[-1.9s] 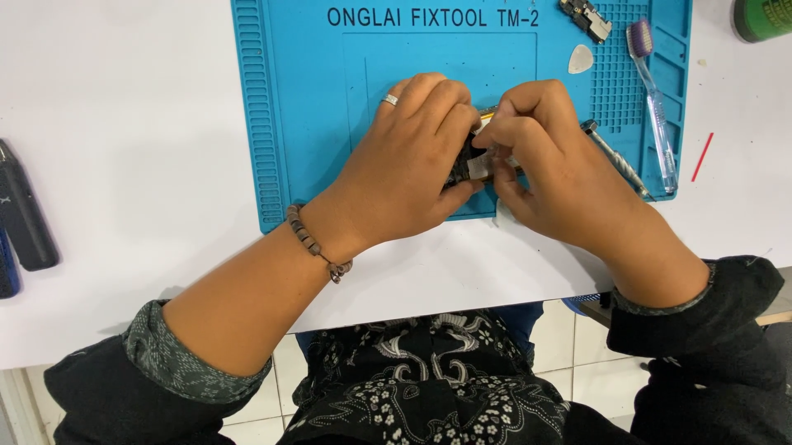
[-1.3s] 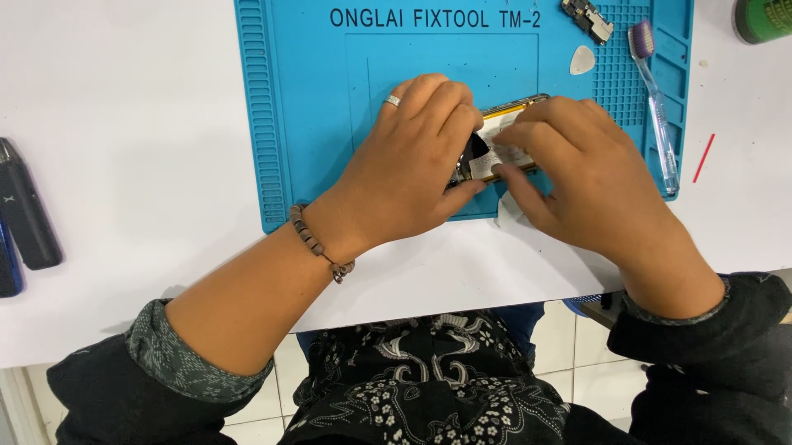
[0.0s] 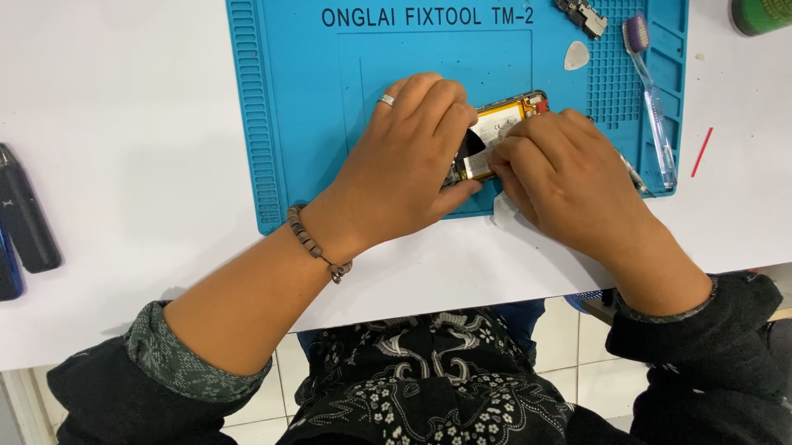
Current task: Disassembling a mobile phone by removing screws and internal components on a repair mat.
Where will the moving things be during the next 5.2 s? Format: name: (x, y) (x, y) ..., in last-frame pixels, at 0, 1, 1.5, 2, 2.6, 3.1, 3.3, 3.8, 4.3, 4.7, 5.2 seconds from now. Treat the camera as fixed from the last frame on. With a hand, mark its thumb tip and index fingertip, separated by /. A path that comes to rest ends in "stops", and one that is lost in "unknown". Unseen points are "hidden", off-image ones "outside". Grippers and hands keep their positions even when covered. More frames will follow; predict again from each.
small white tissue piece: (505, 209) (505, 209) (505, 209) (505, 209) (505, 209) (505, 209) (505, 209) (502, 195) (483, 154) (498, 147) (513, 136)
left hand: (480, 182)/(463, 129) (479, 188)/(472, 120) (481, 186)/(477, 120) (479, 184)/(484, 120) (477, 181)/(501, 124) (478, 183)/(472, 143) (477, 188)/(470, 145) (473, 189)/(458, 144) stops
right hand: (499, 152)/(510, 157) (609, 216)/(623, 214) (650, 290)/(636, 291) (672, 316)/(675, 313) (638, 309)/(637, 321) (639, 303)/(642, 318) (647, 294)/(651, 285) (500, 211)/(501, 205) (493, 167)/(495, 161) (477, 203)/(490, 159) (489, 205)/(506, 144)

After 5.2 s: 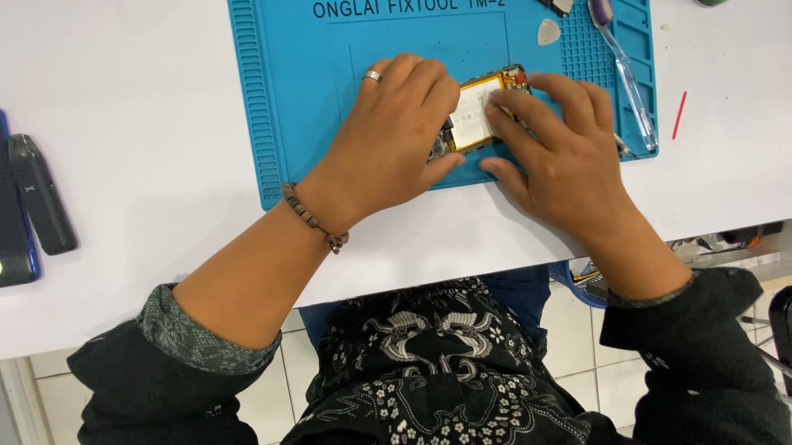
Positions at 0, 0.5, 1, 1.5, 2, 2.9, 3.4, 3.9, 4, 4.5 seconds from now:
small white tissue piece: (493, 103) (469, 128) (456, 103) (452, 101) (470, 111) (496, 101) (481, 88) (501, 105) (500, 78) (502, 79)
right hand: (475, 168)/(487, 112) (465, 180)/(468, 129) (446, 171)/(452, 119) (439, 177)/(450, 105) (452, 197)/(469, 119) (468, 185)/(489, 109) (463, 175)/(481, 98) (479, 176)/(499, 99) (475, 167)/(497, 88) (472, 162)/(502, 87)

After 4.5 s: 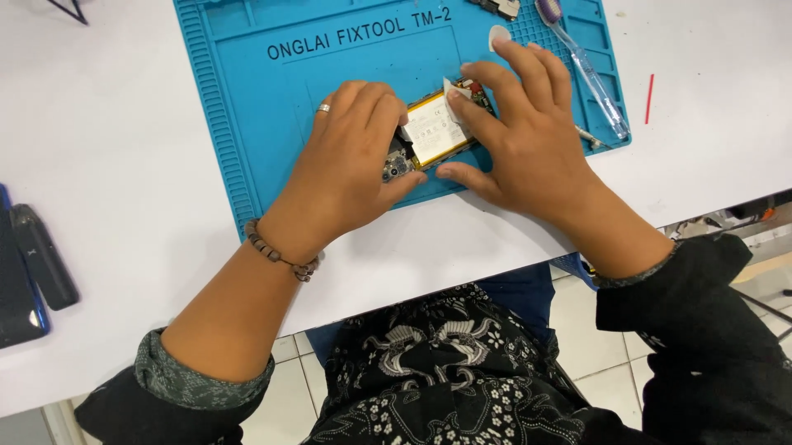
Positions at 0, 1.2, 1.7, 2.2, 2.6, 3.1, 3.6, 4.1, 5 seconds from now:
small white tissue piece: (453, 93) (435, 120) (442, 145) (446, 101) (438, 118) (418, 121) (416, 142) (410, 129) (423, 141)
left hand: (425, 177)/(403, 130) (424, 179)/(400, 133) (426, 178)/(401, 129) (425, 180)/(401, 133) (423, 178)/(398, 133) (420, 179)/(398, 132) (415, 176)/(399, 130) (391, 148)/(386, 144) (398, 151)/(385, 147)
right hand: (433, 177)/(452, 101) (418, 203)/(427, 124) (432, 212)/(437, 141) (427, 192)/(443, 115) (421, 195)/(436, 118) (407, 204)/(412, 124) (410, 224)/(406, 146) (406, 213)/(402, 128) (419, 226)/(417, 146)

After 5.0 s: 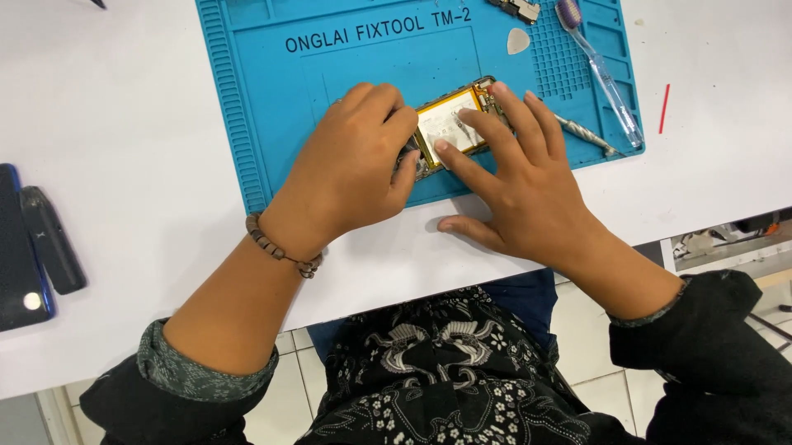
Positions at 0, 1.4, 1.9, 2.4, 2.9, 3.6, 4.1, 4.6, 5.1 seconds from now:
opened smartphone with exposed battery: (434, 132) (436, 134) (439, 131) (438, 131) (450, 130) (451, 124) (443, 125) stops
small white tissue piece: (442, 142) (460, 100) (448, 138) (471, 157) (632, 150) hidden hidden (671, 116) (671, 116)
silver precision screwdriver: (579, 131) (579, 131) (579, 131) (579, 131) (579, 131) (579, 131) (607, 20) (458, 42) (449, 55)
left hand: (415, 150)/(403, 146) (418, 152)/(407, 140) (417, 153)/(408, 140) (429, 159)/(425, 111) (436, 175)/(437, 122) (438, 170)/(448, 101) (406, 180)/(394, 85) (399, 183)/(375, 106) (399, 184)/(375, 105)
right hand: (432, 226)/(435, 146) (435, 191)/(453, 111) (426, 206)/(437, 138) (480, 154)/(470, 161) (646, 152)/(635, 144) (583, 134)/(592, 97) (595, 18)/(589, 23) (426, 83)/outside (422, 91)/(445, 13)

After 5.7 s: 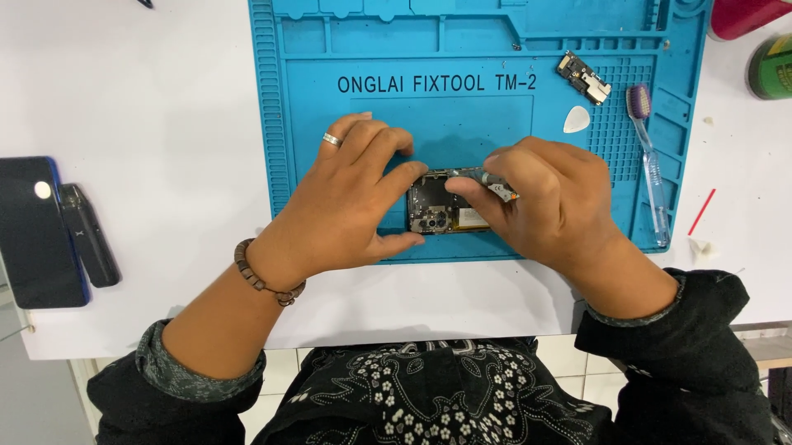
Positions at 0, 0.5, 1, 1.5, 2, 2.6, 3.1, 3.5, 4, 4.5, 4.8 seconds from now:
left hand: (425, 244)/(420, 170) (425, 245)/(422, 171) (427, 240)/(423, 147) (421, 245)/(412, 167) stops
right hand: (450, 189)/(495, 165) (474, 178)/(482, 161) (465, 172)/(499, 155) (456, 193)/(506, 162) (476, 180)/(494, 160) (483, 176)/(498, 159) (468, 181)/(504, 166) (475, 191)/(499, 165) (484, 177)/(499, 163) (466, 178)/(507, 162) (489, 183)/(493, 170)

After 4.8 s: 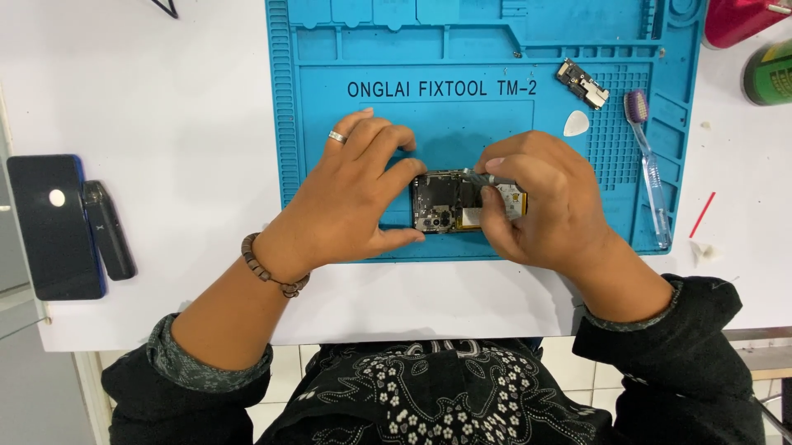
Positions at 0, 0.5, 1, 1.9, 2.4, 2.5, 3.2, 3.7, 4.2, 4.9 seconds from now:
right hand: (491, 181)/(494, 167) (476, 175)/(502, 162) (463, 197)/(503, 158) (473, 178)/(501, 162) (471, 195)/(499, 163) (464, 195)/(504, 165) (464, 198)/(503, 161) (488, 183)/(493, 169) (482, 180)/(495, 163) (490, 180)/(493, 165)

